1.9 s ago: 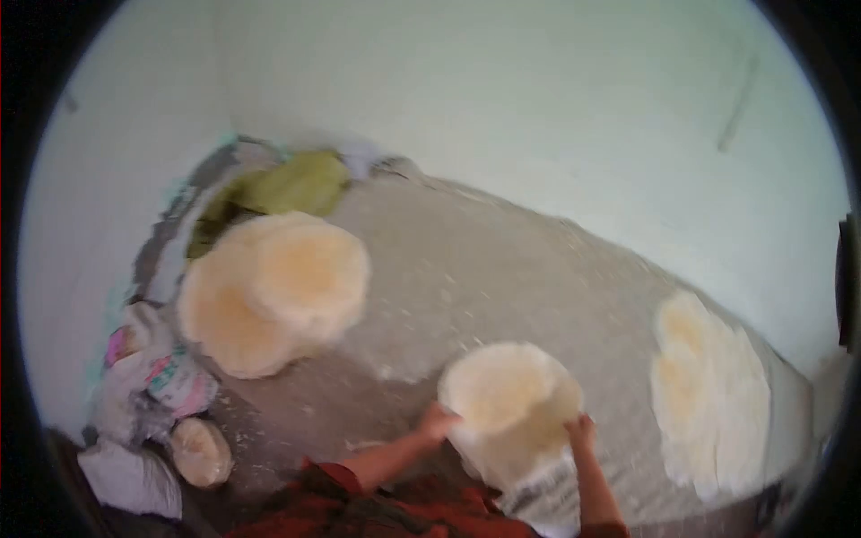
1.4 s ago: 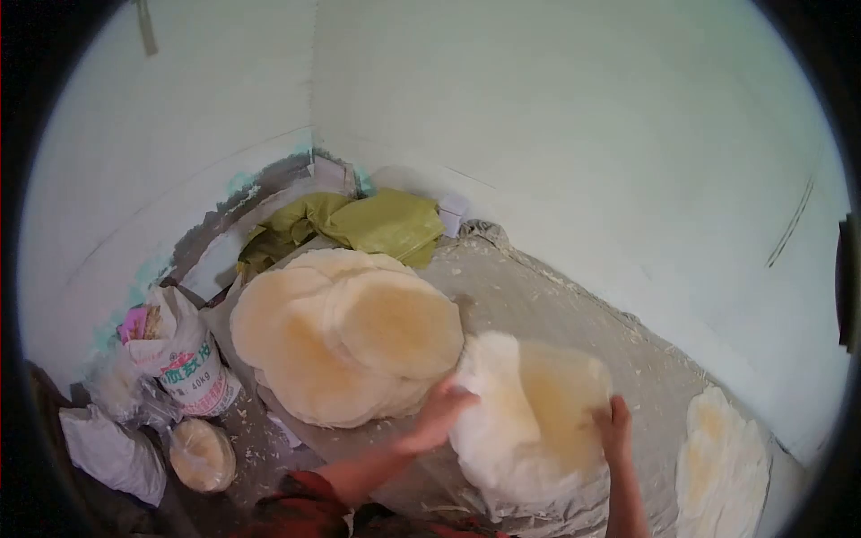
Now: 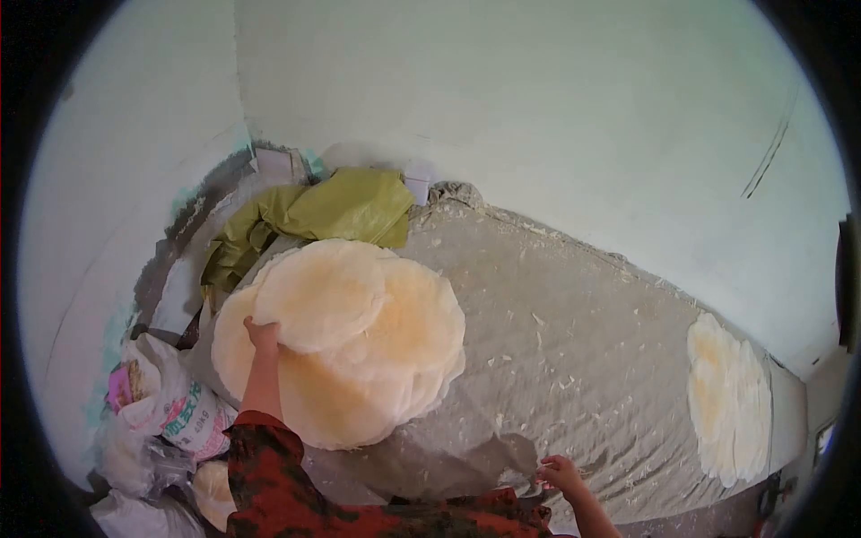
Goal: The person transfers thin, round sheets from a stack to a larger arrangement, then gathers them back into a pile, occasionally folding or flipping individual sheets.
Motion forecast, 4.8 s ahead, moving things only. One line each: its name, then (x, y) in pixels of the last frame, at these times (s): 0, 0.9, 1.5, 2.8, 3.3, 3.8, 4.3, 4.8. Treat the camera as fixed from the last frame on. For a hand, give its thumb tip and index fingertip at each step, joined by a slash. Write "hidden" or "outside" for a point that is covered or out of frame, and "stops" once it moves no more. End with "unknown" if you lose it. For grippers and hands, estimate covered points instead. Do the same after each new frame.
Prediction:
thin round sheet: (320, 293) (479, 363) stops
thin round sheet: (705, 394) (705, 394) (705, 394) (703, 396) (713, 366) (676, 438) (653, 439) (655, 439)
thin round sheet: (705, 343) (705, 343) (705, 343) (705, 343) (705, 343) (705, 343) (702, 356) (730, 336)
left hand: (274, 321)/(251, 314) (570, 440)/(580, 416) (620, 468)/(631, 448) (666, 487)/(667, 476) (669, 496)/(672, 482) (666, 482)/(667, 464) (652, 482)/(643, 474) (657, 480)/(652, 472)
right hand: (541, 470)/(543, 463) (543, 484)/(542, 477) (646, 509)/(653, 500) (694, 429)/(697, 418) (732, 382)/(732, 384) (709, 444)/(705, 437) (718, 381)/(718, 382) (757, 334)/(754, 329)

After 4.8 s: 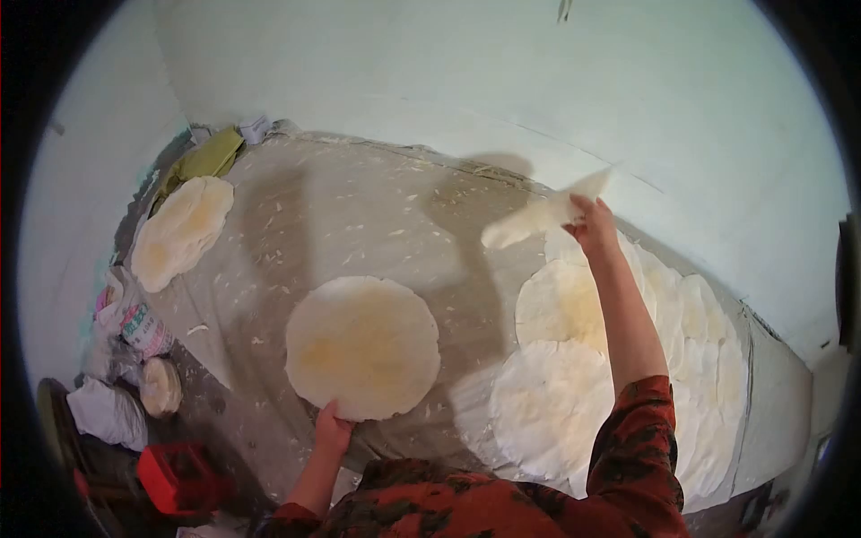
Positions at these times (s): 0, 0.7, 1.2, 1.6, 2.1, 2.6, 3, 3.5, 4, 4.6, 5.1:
thin round sheet: (362, 347) (354, 395) (362, 398) (373, 398) hidden hidden hidden hidden hidden hidden hidden
thin round sheet: (545, 214) (361, 325) (358, 329) (352, 328) (354, 340) (344, 341) (311, 350) stops
thin round sheet: (552, 408) (552, 408) (552, 408) (550, 409) (552, 406) (557, 334) (398, 360) (423, 388) (389, 345) (416, 363) (416, 363)
thin round sheet: (558, 307) (558, 307) (558, 307) (558, 307) (558, 307) (558, 307) (558, 307) (558, 307) (558, 307) (558, 307) (576, 325)
left hand: (333, 401)/(340, 389) (329, 399)/(344, 389) (330, 401)/(336, 392) (302, 371)/(300, 368) (311, 390)/(308, 386) (303, 388)/(297, 383) (310, 417)/(310, 413) (361, 373)/(373, 369) (345, 382)/(340, 361) (294, 383)/(291, 375) (301, 425)/(296, 417)
right hand: (577, 196)/(576, 191) (460, 407)/(465, 393) (500, 452)/(518, 428) (503, 445)/(517, 423) (513, 438)/(522, 425) (550, 286)/(547, 267) (427, 370)/(425, 362) (446, 376)/(436, 362) (489, 356)/(465, 349) (498, 392)/(500, 380) (604, 365)/(612, 367)

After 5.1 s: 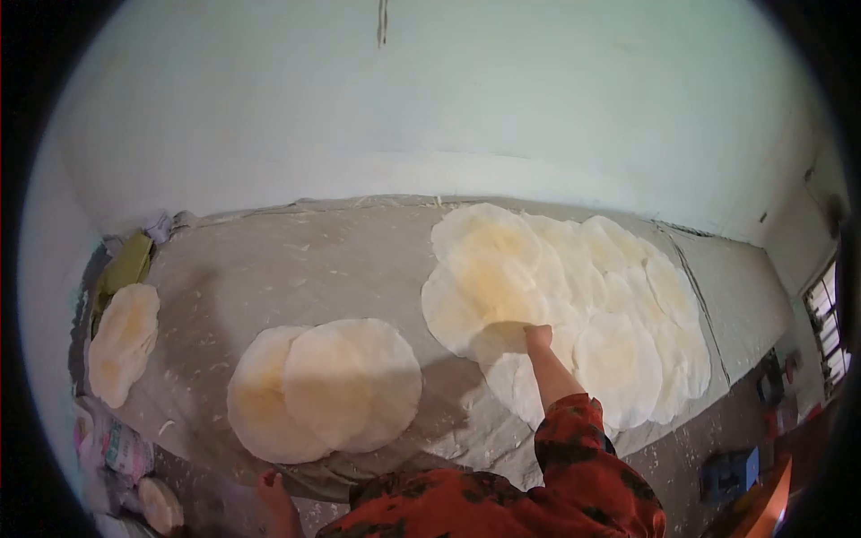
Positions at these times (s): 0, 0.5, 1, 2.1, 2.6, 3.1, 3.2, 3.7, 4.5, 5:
thin round sheet: (482, 303) (478, 297) (428, 268) (337, 291) (296, 308) stops
thin round sheet: (618, 370) (618, 370) (618, 370) (618, 370) (618, 370) (618, 370) (618, 370) (611, 352) (306, 396) (332, 388)
left hand: (278, 478)/(272, 472) (287, 501)/(282, 498) (323, 440)/(346, 438) (216, 369)/(224, 351) (242, 431)/(231, 426) (247, 430)/(241, 419) (244, 433)/(239, 427) (252, 458)/(242, 452) (277, 432)/(291, 429) (285, 430)/(273, 420)
right hand: (526, 327)/(536, 326) (523, 298)/(525, 299) (476, 241)/(461, 233) (311, 283)/(307, 262) (404, 396)/(407, 395) (496, 393)/(497, 390) (549, 383)/(558, 372) (624, 355)/(622, 356) (343, 445)/(328, 431) (505, 412)/(517, 390)

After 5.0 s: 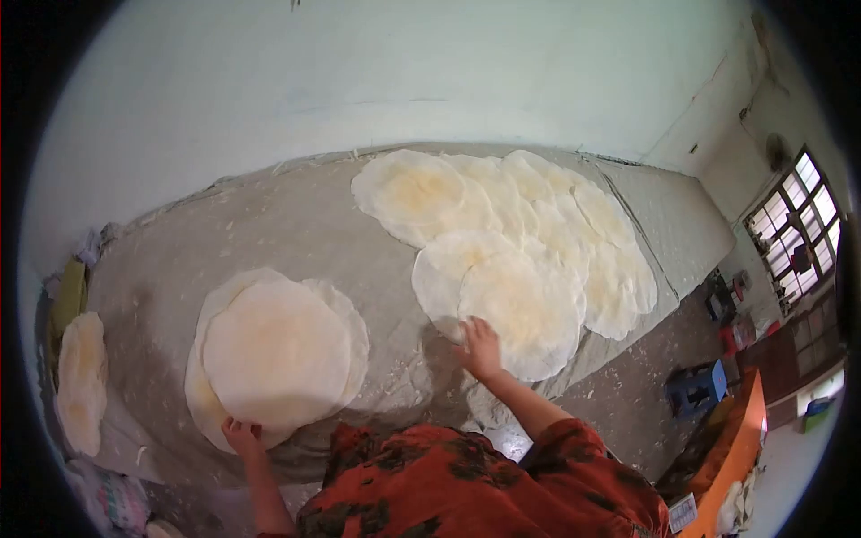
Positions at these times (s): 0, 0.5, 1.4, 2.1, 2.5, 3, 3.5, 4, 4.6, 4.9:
thin round sheet: (277, 352) (298, 322) stops
thin round sheet: (518, 312) (519, 305) (482, 268) (299, 340) (301, 339) (277, 314) (246, 380) (200, 384) stops
thin round sheet: (451, 269) (451, 269) (451, 269) (451, 269) (451, 269) (451, 269) (451, 269) (475, 288) (473, 287) (464, 285)
left hand: (247, 418)/(232, 411) (234, 400)/(211, 392) (240, 403)/(232, 395) (272, 407)/(288, 395) (275, 394)/(282, 387) (213, 363)/(214, 362) (193, 434)/(185, 432) (271, 454)/(257, 446) (360, 470)/(349, 466) (362, 441)/(358, 439)
right hand: (458, 347)/(465, 322) (505, 344)/(498, 333) (521, 243)/(520, 243) (341, 385)/(338, 368) (352, 345)/(362, 356) (307, 280)/(301, 281) (294, 380)/(295, 381) (520, 298)/(525, 294) (523, 280)/(523, 279) (476, 247)/(468, 238)

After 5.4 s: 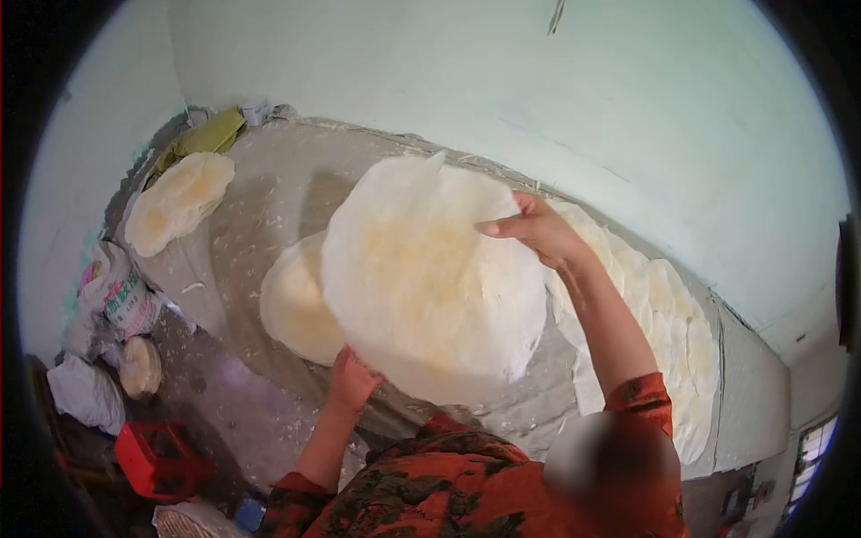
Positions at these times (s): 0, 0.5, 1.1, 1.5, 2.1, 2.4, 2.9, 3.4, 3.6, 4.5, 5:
thin round sheet: (433, 278) (378, 336) (391, 335) (382, 333) (375, 321) (369, 331) (372, 345) stops
thin round sheet: (570, 247) (570, 247) (570, 247) (575, 246) (588, 227) (587, 259) (579, 267) (582, 265) (573, 234) (340, 260) (347, 259)
left hand: (349, 349)/(367, 343) (325, 369)/(320, 369) (430, 403)/(412, 369) (444, 401)/(436, 366) (437, 367)/(431, 359) (439, 370)/(434, 362) (440, 371)/(434, 360) (441, 371)/(435, 358) (452, 380)/(442, 367) (300, 311)/(320, 311) (404, 350)/(403, 345)
right hand: (488, 231)/(479, 210) (469, 346)/(470, 336) (585, 297)/(588, 293) (585, 269)/(586, 274) (614, 252)/(620, 257) (611, 293)/(613, 296) (604, 309)/(605, 314) (610, 273)/(612, 271) (587, 213)/(588, 205) (419, 313)/(421, 311) (565, 367)/(565, 367)

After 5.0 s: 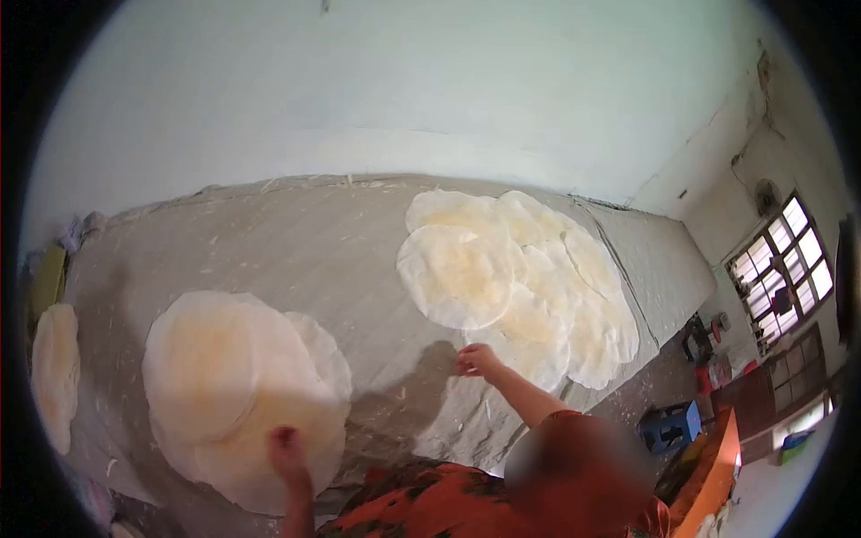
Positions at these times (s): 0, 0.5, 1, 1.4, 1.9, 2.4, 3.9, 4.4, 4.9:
thin round sheet: (455, 274) (455, 275) (467, 218) (456, 237) (470, 235) (423, 234) (185, 426) (231, 429) (268, 430)
left hand: (296, 440)/(292, 434) (410, 427)/(402, 417) (411, 412)/(401, 411) (398, 396)/(393, 406) (397, 395)/(391, 400) (391, 401)/(385, 406) (205, 503)/(197, 497) (235, 491)/(215, 498) (407, 416)/(393, 403)
right hand: (458, 356)/(457, 355) (506, 275)/(514, 274) (515, 208)/(511, 207) (500, 239)/(506, 238) (497, 221)/(499, 214) (439, 213)/(420, 192) (253, 366)/(241, 325) (467, 403)/(465, 401) (552, 318)/(557, 308)

